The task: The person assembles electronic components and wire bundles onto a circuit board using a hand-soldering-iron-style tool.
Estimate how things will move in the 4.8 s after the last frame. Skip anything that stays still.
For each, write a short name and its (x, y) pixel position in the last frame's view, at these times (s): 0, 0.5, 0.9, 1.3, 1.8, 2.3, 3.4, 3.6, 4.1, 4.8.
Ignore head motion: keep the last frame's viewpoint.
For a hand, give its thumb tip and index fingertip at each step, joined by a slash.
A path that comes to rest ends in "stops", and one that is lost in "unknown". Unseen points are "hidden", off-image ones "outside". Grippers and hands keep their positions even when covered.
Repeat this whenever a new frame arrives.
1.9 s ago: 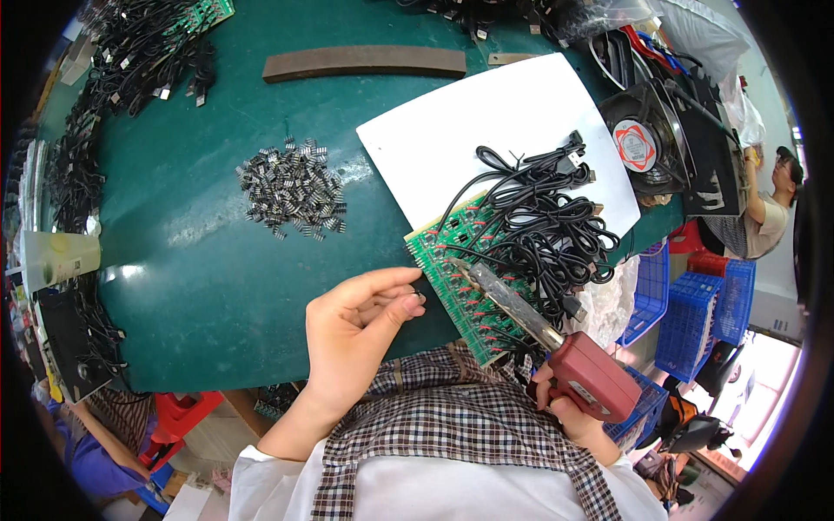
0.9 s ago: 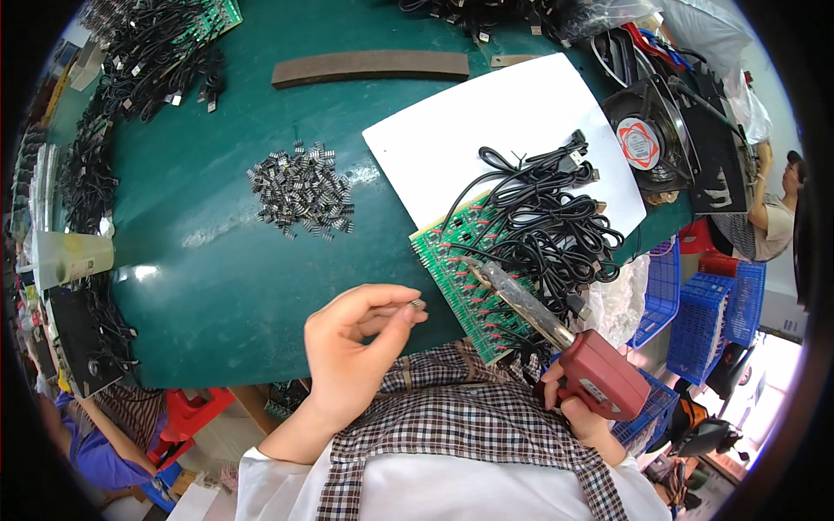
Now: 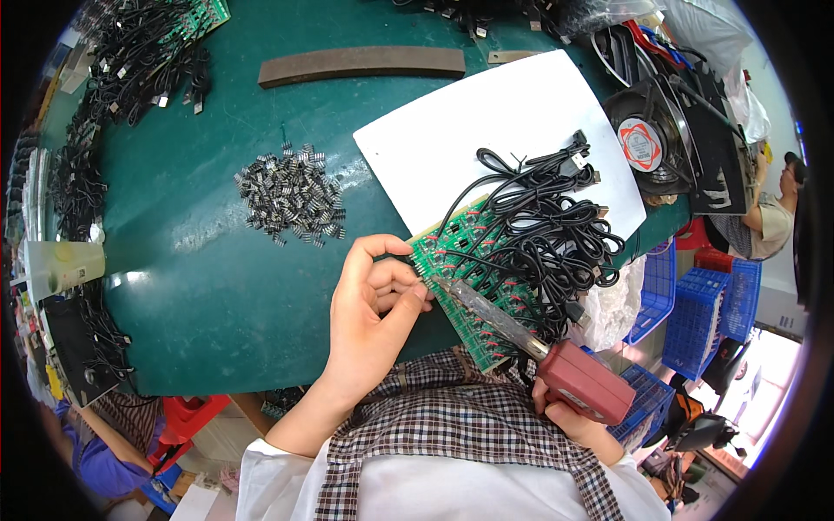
left hand: (420, 287)/(405, 250) (422, 286)/(405, 249) (422, 285)/(405, 248) (361, 263)/(348, 223) (329, 247)/(325, 234) (416, 308)/(418, 287) (427, 299)/(413, 258) (427, 299)/(412, 258) (426, 298)/(410, 256) (417, 297)/(401, 253)

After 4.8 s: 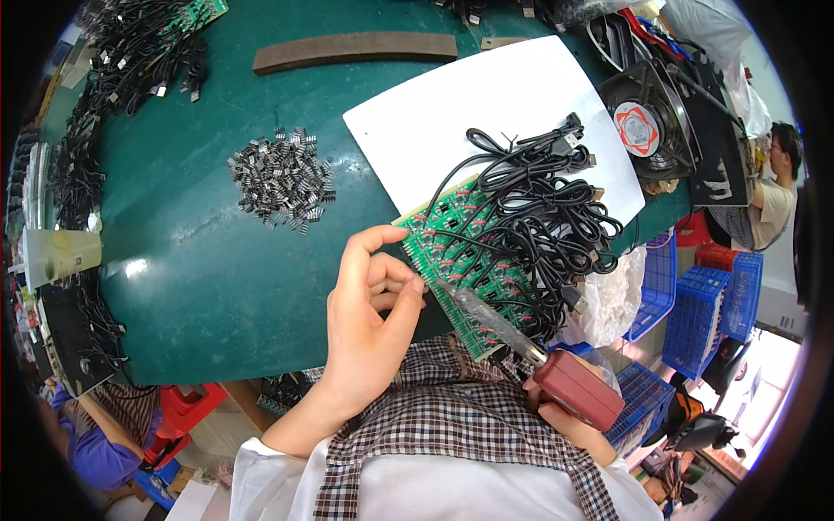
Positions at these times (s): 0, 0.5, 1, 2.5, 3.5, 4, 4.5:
small metal pin connector: hidden (321, 213) (405, 294) (438, 294) stops
left hand: (413, 279)/(397, 233) (315, 226)/(310, 215) (394, 294)/(399, 279) (429, 295)/(413, 269) (408, 287)/(391, 254) (295, 224)/(279, 201) (299, 232)/(294, 223)
right hand: (528, 414)/(539, 365) (536, 405)/(535, 386) (541, 408)/(537, 383) (528, 416)/(537, 365) (532, 414)/(542, 366) (528, 410)/(541, 360) (544, 411)/(538, 369)

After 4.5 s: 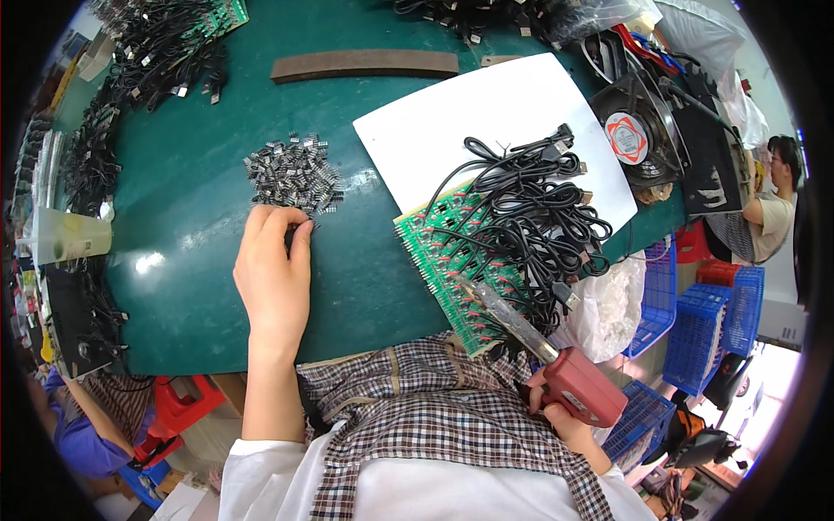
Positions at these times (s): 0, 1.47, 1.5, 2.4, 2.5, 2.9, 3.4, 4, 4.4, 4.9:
red soldering gun: (568, 373) (552, 324) (553, 324) (579, 376) (581, 377) (572, 382) (568, 381) (564, 384) (574, 390) (577, 391)
small metal pin connector: (308, 221) hidden hidden (435, 314) (441, 311) (444, 307) stops
left hand: (304, 228)/(300, 220) (331, 252)/(321, 245) (331, 252)/(322, 244) (430, 315)/(420, 285) (435, 312)/(418, 282) (437, 305)/(416, 269) (435, 303)/(416, 262) (436, 302)/(416, 263) (436, 301)/(420, 267) (425, 303)/(405, 271)
right hand: (540, 412)/(536, 373) (525, 361)/(537, 326) (524, 361)/(537, 326) (551, 416)/(552, 370) (551, 418)/(550, 370) (545, 417)/(539, 385) (541, 408)/(537, 391) (533, 418)/(536, 393) (537, 424)/(540, 391) (541, 424)/(545, 387)

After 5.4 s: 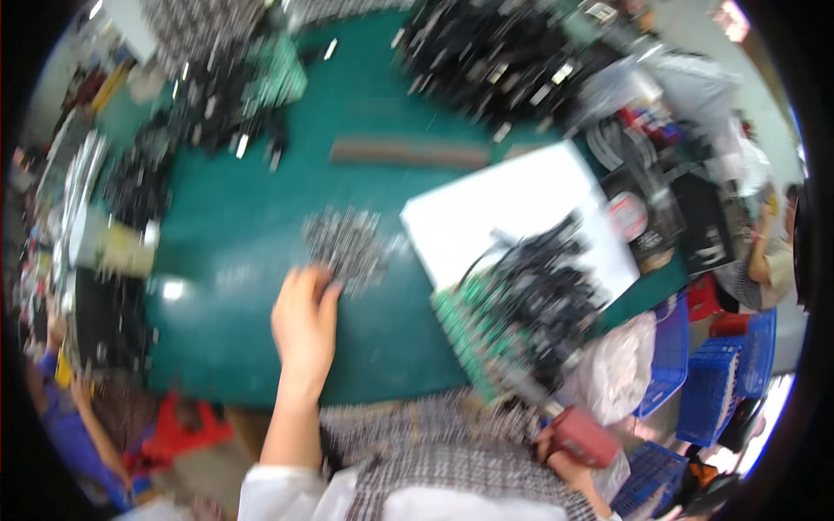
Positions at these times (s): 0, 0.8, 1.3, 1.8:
red soldering gun: (573, 430) (553, 398) (557, 392) (579, 377)
left hand: (326, 293)/(320, 282) (323, 291)/(315, 291) (313, 270)/(313, 261) (296, 275)/(298, 265)
right hand: (538, 459)/(536, 441) (517, 429)/(523, 404) (529, 424)/(536, 399) (556, 409)/(569, 374)

